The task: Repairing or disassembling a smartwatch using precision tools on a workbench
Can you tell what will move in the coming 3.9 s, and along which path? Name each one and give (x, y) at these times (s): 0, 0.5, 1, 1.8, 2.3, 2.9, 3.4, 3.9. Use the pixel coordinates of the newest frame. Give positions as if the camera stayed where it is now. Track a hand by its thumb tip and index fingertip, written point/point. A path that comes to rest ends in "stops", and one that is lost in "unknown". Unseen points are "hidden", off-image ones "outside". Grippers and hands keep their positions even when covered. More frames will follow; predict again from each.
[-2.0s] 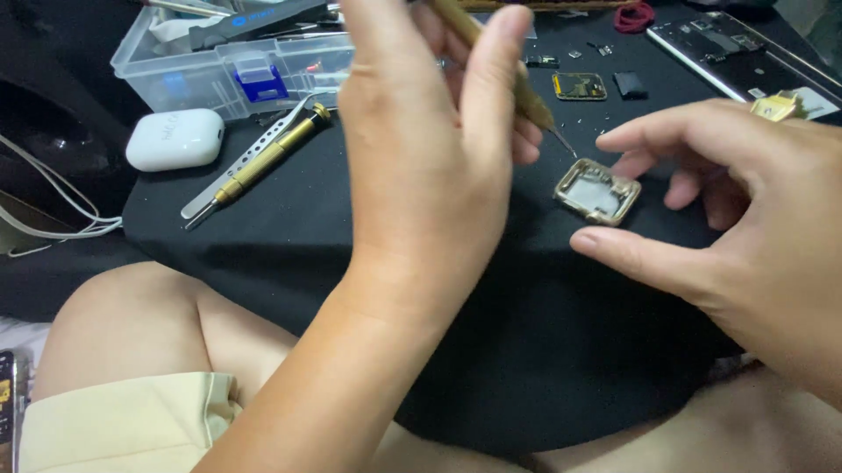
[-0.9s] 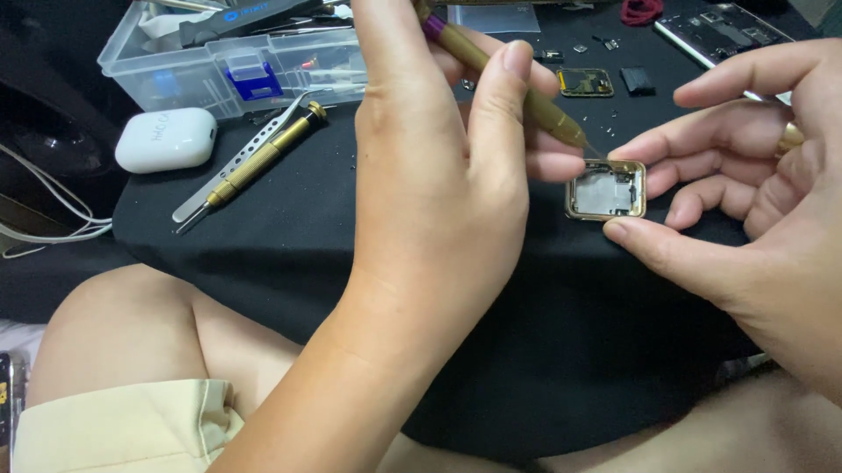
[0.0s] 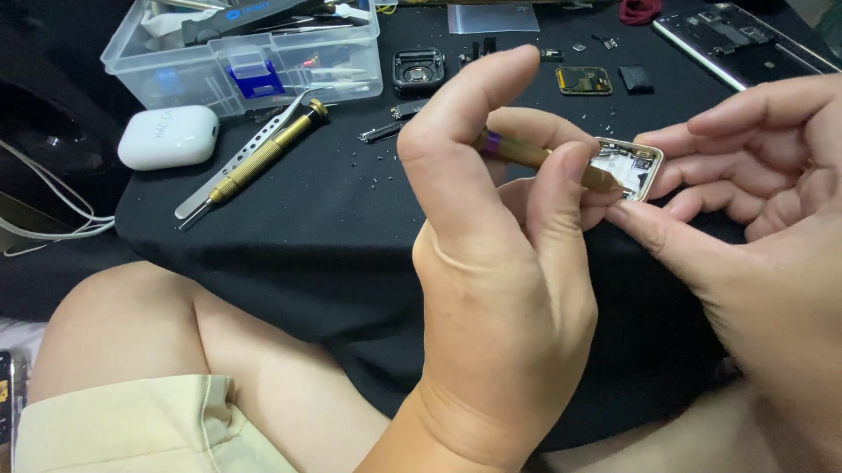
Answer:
gold smartwatch case: (626, 169) (605, 180) (608, 181) (607, 186) (601, 196) stops
gold screwdriver with purple band: (542, 159) (461, 66) (484, 0) (195, 130) (199, 117) (308, 64) (491, 164) (483, 152)
silver perforated tweezers: (245, 154) (245, 154) (245, 154) (245, 154) (272, 131) (364, 91) (531, 183) (527, 165)
left hand: (572, 155)/(507, 63) (487, 56)/outside outside (224, 144)/(214, 133) (259, 158)/(228, 149) (316, 165)/(319, 145) (474, 180)/(475, 174) (475, 165)/(480, 149)
right hand: (628, 212)/(725, 115) (619, 225)/(675, 124) (623, 222)/(653, 136) (625, 224)/(654, 140) (618, 238)/(649, 141) (616, 238)/(639, 132) (616, 238)/(643, 130) (620, 234)/(620, 183)

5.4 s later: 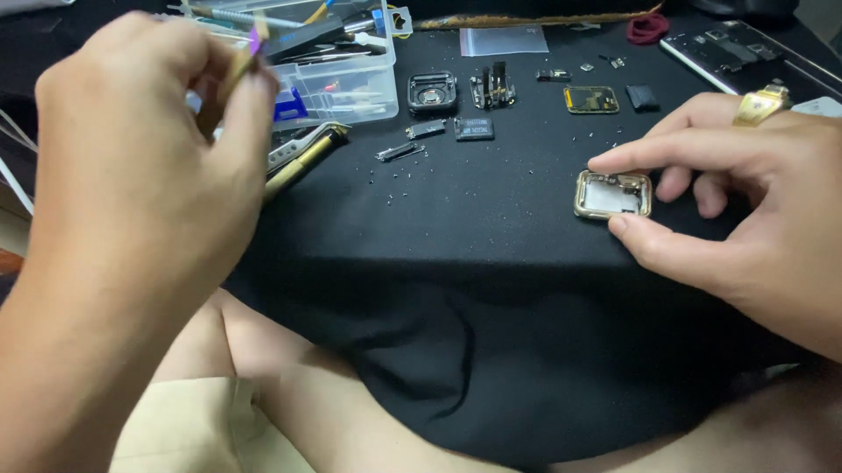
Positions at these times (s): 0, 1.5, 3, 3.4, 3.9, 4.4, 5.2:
gold screwdriver with purple band: (221, 95) (476, 96) (520, 120) (525, 121) (524, 121) (491, 75) (545, 67)
left hand: (266, 98)/(245, 85) (480, 86)/(413, 4) (523, 114)/(450, 29) (526, 113)/(458, 28) (528, 114)/(460, 25) (514, 71)/outside (565, 75)/(544, 20)
right hand: (634, 231)/(604, 182) (621, 231)/(603, 172) (622, 194)/(631, 169) (626, 188)/(634, 176) (627, 189)/(633, 179) (609, 216)/(608, 184) (611, 219)/(606, 168)

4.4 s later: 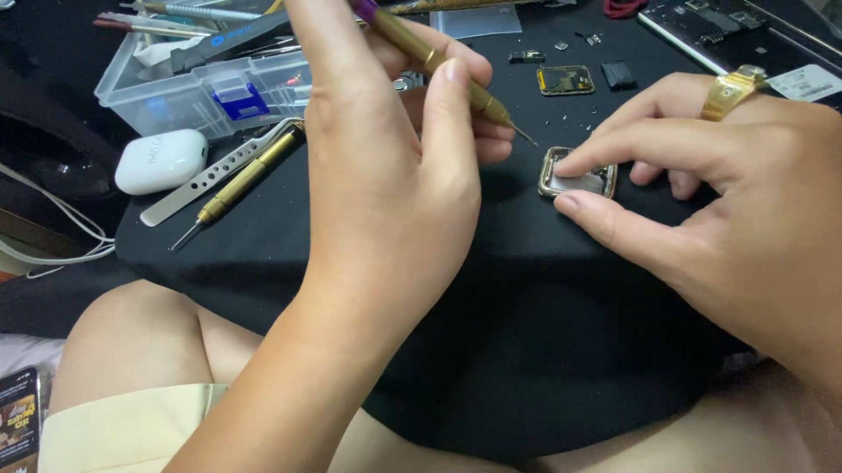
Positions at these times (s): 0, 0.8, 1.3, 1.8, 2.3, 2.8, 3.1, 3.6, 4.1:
gold screwdriver with purple band: (437, 66) (489, 55) (501, 52) (513, 52) (574, 56) (569, 59) (570, 58) (564, 57) (561, 53)
left hand: (461, 60)/outside (513, 62)/(479, 5) (525, 67)/(504, 5) (535, 82)/(523, 9) (582, 50)/(574, 23) (585, 15)/(592, 12) (588, 7)/(602, 11) (578, 25)/(590, 25) (566, 44)/(574, 35)

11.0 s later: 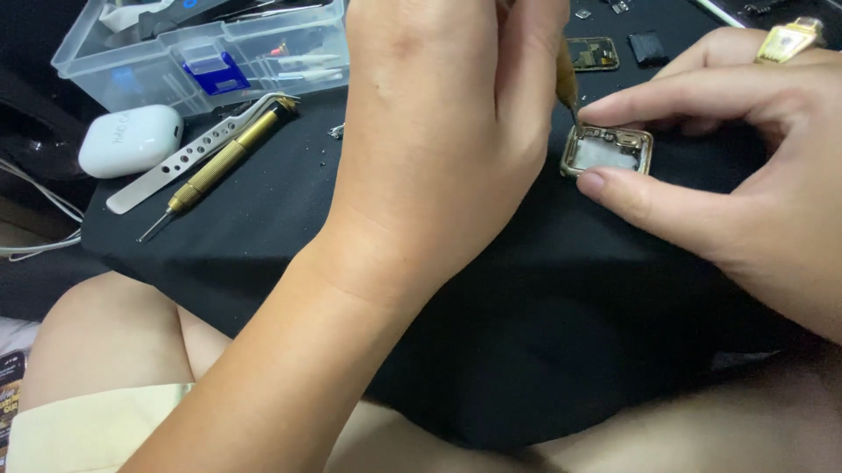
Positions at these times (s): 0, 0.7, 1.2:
gold screwdriver with purple band: (564, 63) (577, 49) (581, 15)
left hand: (546, 10)/(534, 22) (560, 19)/(537, 17) (577, 13)/outside

